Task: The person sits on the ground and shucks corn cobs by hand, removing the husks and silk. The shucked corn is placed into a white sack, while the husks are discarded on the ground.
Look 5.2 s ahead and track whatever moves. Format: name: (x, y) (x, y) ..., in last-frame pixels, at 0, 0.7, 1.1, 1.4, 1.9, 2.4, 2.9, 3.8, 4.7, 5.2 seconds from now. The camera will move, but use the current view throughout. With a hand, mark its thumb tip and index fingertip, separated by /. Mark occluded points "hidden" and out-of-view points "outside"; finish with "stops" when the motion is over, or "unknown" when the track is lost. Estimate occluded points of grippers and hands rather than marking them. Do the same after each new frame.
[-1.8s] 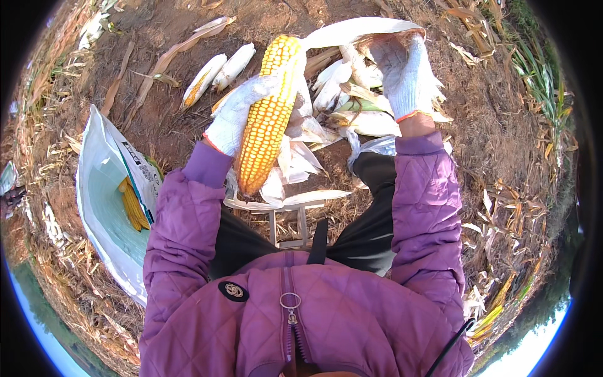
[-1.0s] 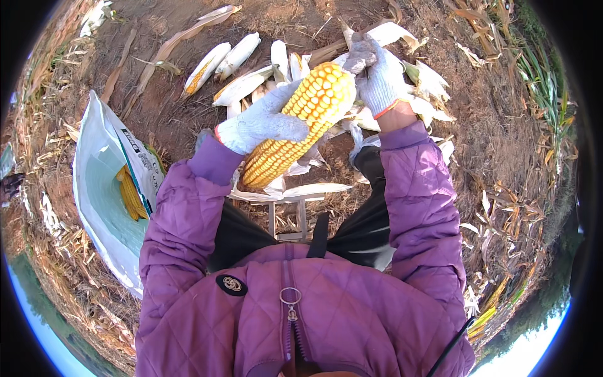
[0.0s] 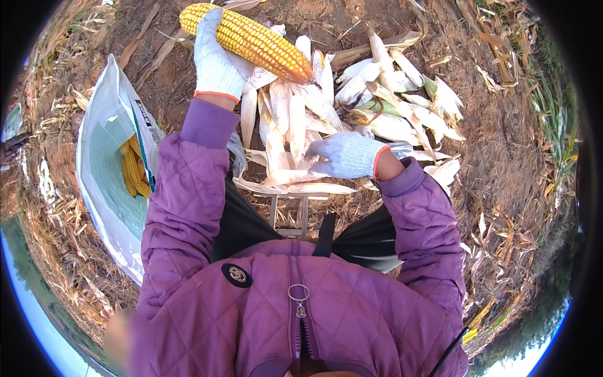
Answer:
large yellow corn cob: (247, 41) (259, 40) (306, 53) (287, 42) (131, 187) hidden hidden hidden hidden hidden
yellow ear of corn: (318, 104) (318, 104) (318, 104) (318, 104) (318, 104) (318, 104) (318, 99) (289, 128) (345, 63) (338, 76)
left hand: (218, 14)/(231, 12) (227, 17)/(237, 14) (271, 28)/(281, 26) (266, 30)/(306, 20) (257, 41)/(270, 31) (247, 27)/(260, 27) (246, 27)/(260, 26) (294, 85)/(311, 64) (351, 101)/(329, 60) (345, 72)/(338, 55)
right hand: (312, 160)/(310, 147) (308, 175)/(300, 164) (334, 72)/(336, 52) (325, 78)/(323, 48) (192, 18)/(201, 12) (317, 123)/(333, 101) (321, 121)/(335, 108) (300, 151)/(310, 145) (372, 59)/(367, 53) (382, 52)/(371, 49)

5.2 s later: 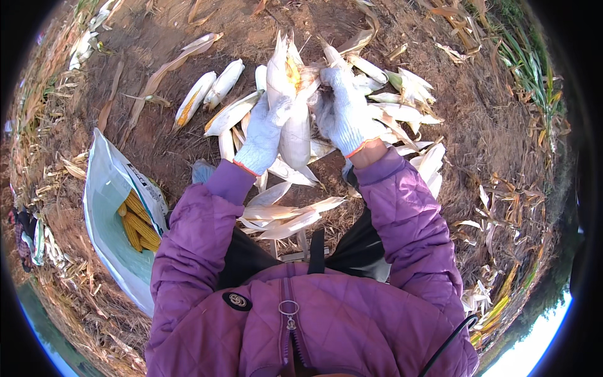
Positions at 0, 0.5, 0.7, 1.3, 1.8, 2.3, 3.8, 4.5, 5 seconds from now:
yellow ear of corn: (293, 106) (270, 106) (258, 103) (234, 98) (276, 124) (254, 112) (267, 108) (310, 90) (358, 76)
bunch of pale corn husk leaves: hidden hidden hidden (257, 183) (251, 194) (292, 184) (311, 181) (266, 130) (290, 96)
left hand: (295, 102)/(289, 84) (253, 73)/(262, 68) (237, 68)/(249, 66) (209, 61)/(225, 62) (293, 105)/(288, 85) (214, 71)/(235, 71) (225, 74)/(239, 69) (214, 77)/(231, 74) (208, 116)/(211, 110)
right hand: (326, 71)/(316, 71) (299, 114)/(288, 115) (289, 157)/(286, 156) (296, 179)/(293, 167) (305, 81)/(297, 82) (310, 90)/(296, 90) (256, 141)/(284, 97) (319, 75)/(318, 66) (349, 80)/(368, 59)

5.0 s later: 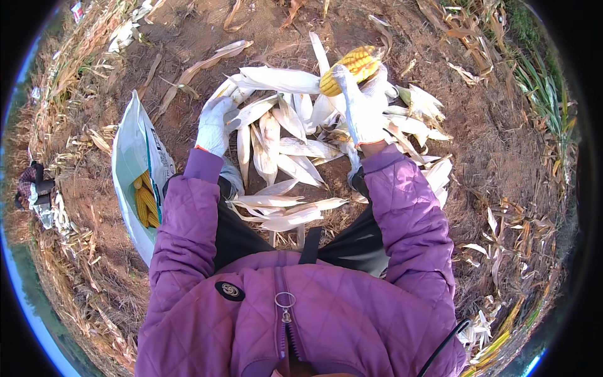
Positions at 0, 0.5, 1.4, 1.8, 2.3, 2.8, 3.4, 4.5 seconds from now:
yellow ear of corn: (350, 71) (271, 140) (314, 179) (321, 186) (311, 188) (320, 184) (219, 144) (216, 147)
bunch of pale corn husk leaves: (292, 83) (279, 65) (354, 66) (364, 63) (348, 65) (375, 62) hidden hidden
left hand: (228, 99)/(232, 97) (278, 135)/(269, 117) (326, 188)/(307, 148) (335, 189)/(323, 160) (321, 190)/(325, 172) (316, 166)/(334, 169) (211, 135)/(212, 121) (206, 143)/(199, 132)
right hand: (339, 71)/(359, 57) (298, 133)/(296, 117) (343, 77)/(329, 90) (350, 76)/(337, 94) (334, 76)/(326, 93) (357, 71)/(349, 89) (271, 183)/(266, 154) (276, 162)/(278, 155)

